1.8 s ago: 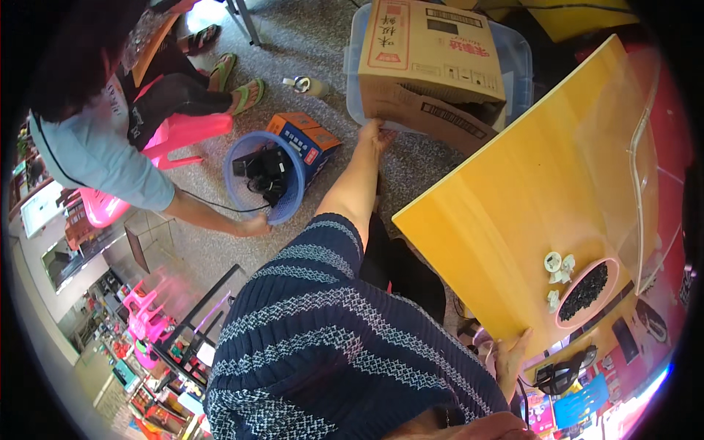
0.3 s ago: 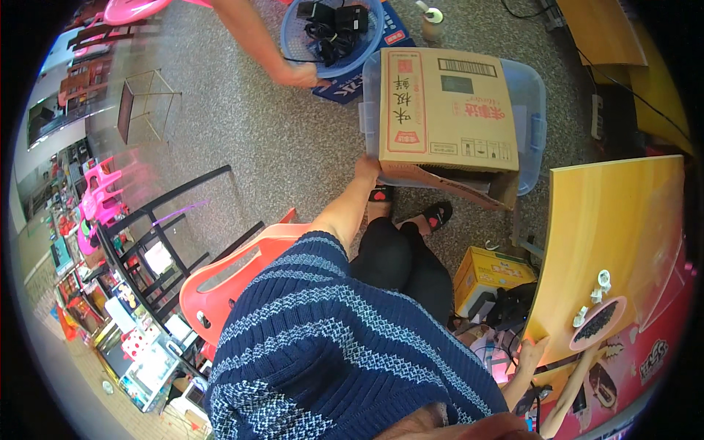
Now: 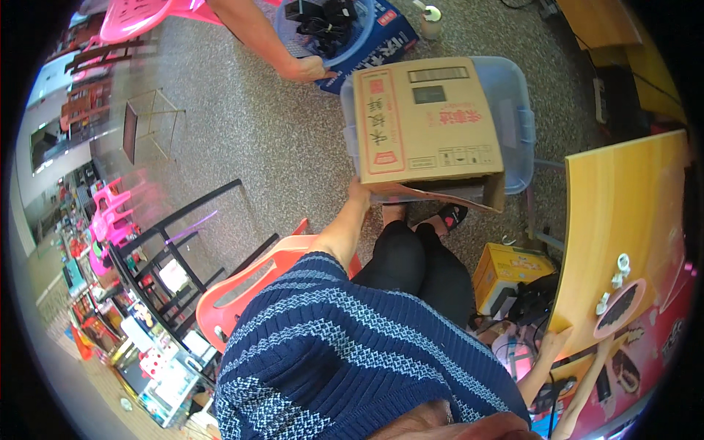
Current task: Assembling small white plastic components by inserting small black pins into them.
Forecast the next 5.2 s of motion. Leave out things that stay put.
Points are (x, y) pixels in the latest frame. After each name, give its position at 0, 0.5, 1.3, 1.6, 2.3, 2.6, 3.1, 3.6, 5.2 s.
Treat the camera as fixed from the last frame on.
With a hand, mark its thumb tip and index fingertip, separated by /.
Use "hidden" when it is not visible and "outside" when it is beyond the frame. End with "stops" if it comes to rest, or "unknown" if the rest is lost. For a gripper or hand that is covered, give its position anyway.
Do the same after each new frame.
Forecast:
brown cardboard box: (427, 130) (325, 140) (258, 129) stops
translucent blue storage bin: (451, 128) (392, 115) (291, 117) stops
yellow wooden folding table: (621, 236) (621, 236) (621, 236) (621, 236) (610, 243) (617, 243) (604, 250) (592, 250) (619, 228)
left hand: (369, 175)/(370, 172) (301, 185)/(304, 184) (299, 173)/(305, 178) (447, 110)/(442, 109) (610, 106)/(579, 98) (613, 108)/(586, 105) (602, 104)/(578, 103) (589, 109)/(563, 105) (609, 127)/(591, 139)
right hand: (554, 333)/(570, 328) (558, 338)/(576, 330) (544, 334)/(564, 327) (525, 339)/(546, 332) (559, 347)/(550, 339) (562, 347)/(552, 339) (564, 344)/(554, 336) (562, 341)/(551, 335) (541, 340)/(543, 325)

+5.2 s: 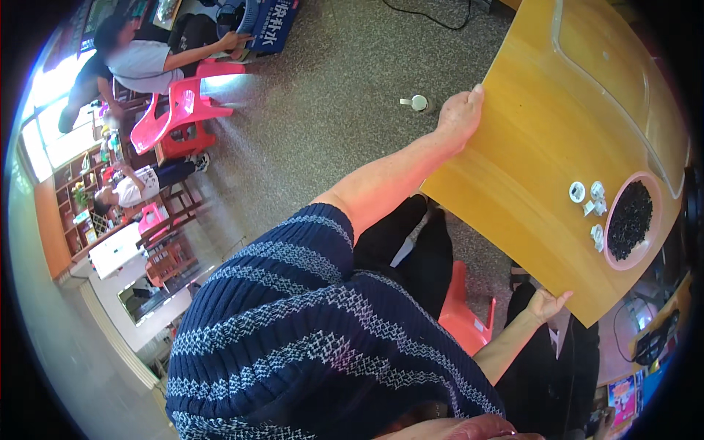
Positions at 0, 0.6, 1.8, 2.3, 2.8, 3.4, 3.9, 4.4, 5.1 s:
yellow wooden folding table: (567, 154) (549, 147) (522, 128) (522, 128) (522, 128) (535, 110) (483, 57) outside hidden
small lidded cup: (418, 103) (418, 103) (436, 97) (302, 51) (232, 37) outside stops
left hand: (476, 91)/(480, 109) (455, 76)/(461, 97) (432, 107)/(429, 104) (301, 58)/(302, 61) (254, 36)/(249, 35) (444, 31)/(448, 38) outside outside outside
right hand: (571, 292)/(572, 276) (565, 296)/(565, 278) (558, 308)/(560, 288) (558, 304)/(561, 286) (560, 303)/(563, 290) (546, 294)/(549, 278) unknown

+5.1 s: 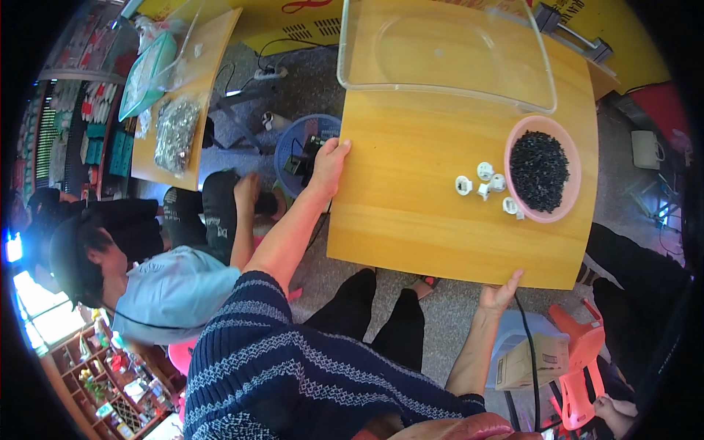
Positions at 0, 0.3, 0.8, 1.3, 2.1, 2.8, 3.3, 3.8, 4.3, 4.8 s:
brown cardboard box: (532, 362) (532, 362) (532, 362) (532, 362) (532, 362) (483, 359) (474, 371) (446, 412) stops
translucent blue storage bin: (517, 335) (517, 335) (517, 335) (517, 335) (517, 335) (517, 335) (471, 346) (465, 373) stops
yellow wooden folding table: (462, 154) (463, 149) (459, 175) (438, 167) (417, 151) stops
orange plastic chair: (577, 361) (577, 361) (577, 361) (577, 361) (577, 361) (577, 361) (577, 361) (577, 361) (492, 370) (414, 372)
left hand: (349, 140)/(354, 143) (339, 145)/(344, 148) (329, 135)/(335, 136) (317, 122)/(327, 122) (318, 113)/(327, 113) (294, 107)/(301, 107) (293, 101)/(297, 102) (284, 96)/(284, 99) (289, 107)/(289, 108) (314, 112)/(317, 112)
right hand: (523, 270)/(517, 253) (525, 270)/(520, 253) (515, 255)/(511, 241) (502, 250)/(496, 236) (364, 378)/(370, 375) (485, 366)/(492, 366) (445, 344)/(453, 342) (491, 361)/(488, 360) (497, 370)/(496, 357) (403, 354)/(402, 342)

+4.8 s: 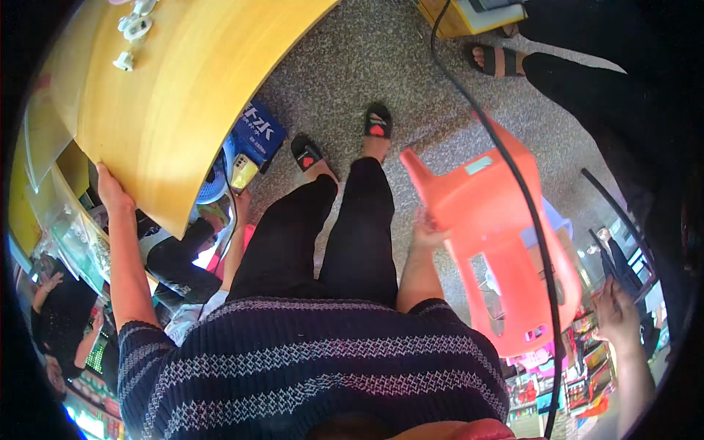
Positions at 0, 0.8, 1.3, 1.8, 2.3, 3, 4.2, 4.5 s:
yellow wooden folding table: (165, 77) (165, 77) (165, 77) (165, 77) (165, 77) (178, 78) (148, 144) (148, 144)
orange plastic chair: (495, 225) (437, 224) (421, 287) (404, 339) stops
left hand: (102, 161)/(112, 150) (107, 163)/(120, 155) (157, 140)/(158, 137) (177, 187)/(173, 180) (272, 195)/(249, 187) (171, 176)/(185, 157) (159, 199)/(170, 182) (281, 233)/(293, 229)
right hand: (455, 225)/(444, 211) (450, 203)/(465, 174) (317, 124)/(318, 103) (335, 156)/(309, 137) (314, 164)/(306, 152) outside outside (595, 184)/(588, 170)

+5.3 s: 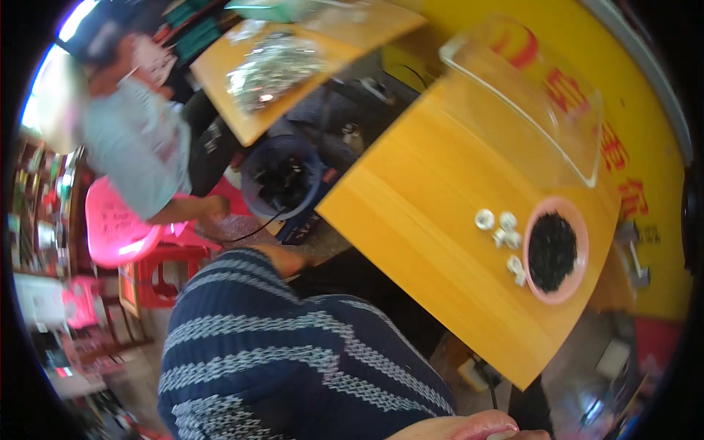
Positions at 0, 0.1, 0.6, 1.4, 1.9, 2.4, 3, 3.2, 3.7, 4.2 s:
bunch of white plastic components: (497, 225) (497, 225) (497, 225) (497, 225) (497, 225) (497, 225) (498, 248) (501, 255) (490, 259) (493, 251)
small white plastic component: (515, 264) (515, 264) (515, 264) (515, 264) (515, 264) (515, 264) (515, 264) (515, 264) (506, 282) (502, 278)
left hand: (354, 247)/(350, 253) (350, 252)/(346, 257) (373, 278)/(363, 232) (342, 253)/(339, 248) (492, 237)/(501, 202) (475, 234)/(491, 206) (487, 252)/(506, 227) (488, 262)/(510, 238) (477, 263)/(500, 231) (487, 260)/(501, 240)
right hand: (504, 377)/(508, 370) (496, 364)/(501, 356) (411, 276)/(416, 262) (416, 319)/(421, 307) (439, 388)/(435, 387) (450, 341)/(453, 333) (510, 288)/(520, 280) (508, 288)/(516, 281) (499, 284)/(508, 276) (498, 282)/(504, 278)

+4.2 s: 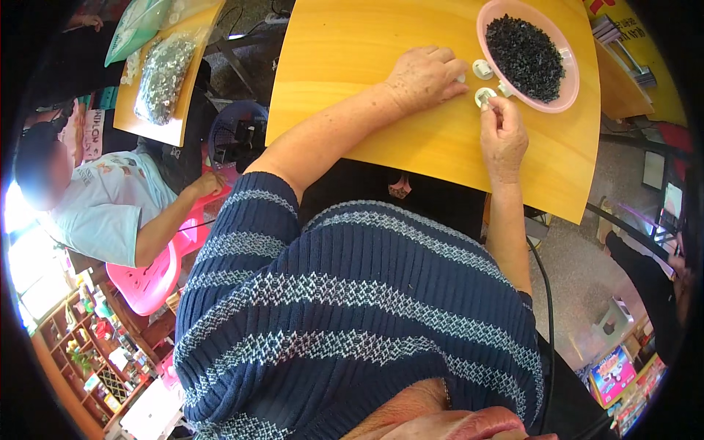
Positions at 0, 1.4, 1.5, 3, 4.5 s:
bunch of white plastic components: (458, 76) (414, 47) (418, 47) (369, 31) (396, 51)
left hand: (464, 92)/(466, 66) (378, 21)/(420, 26) (379, 20)/(424, 25) (346, 8)/(390, 6) (417, 58)/(410, 32)

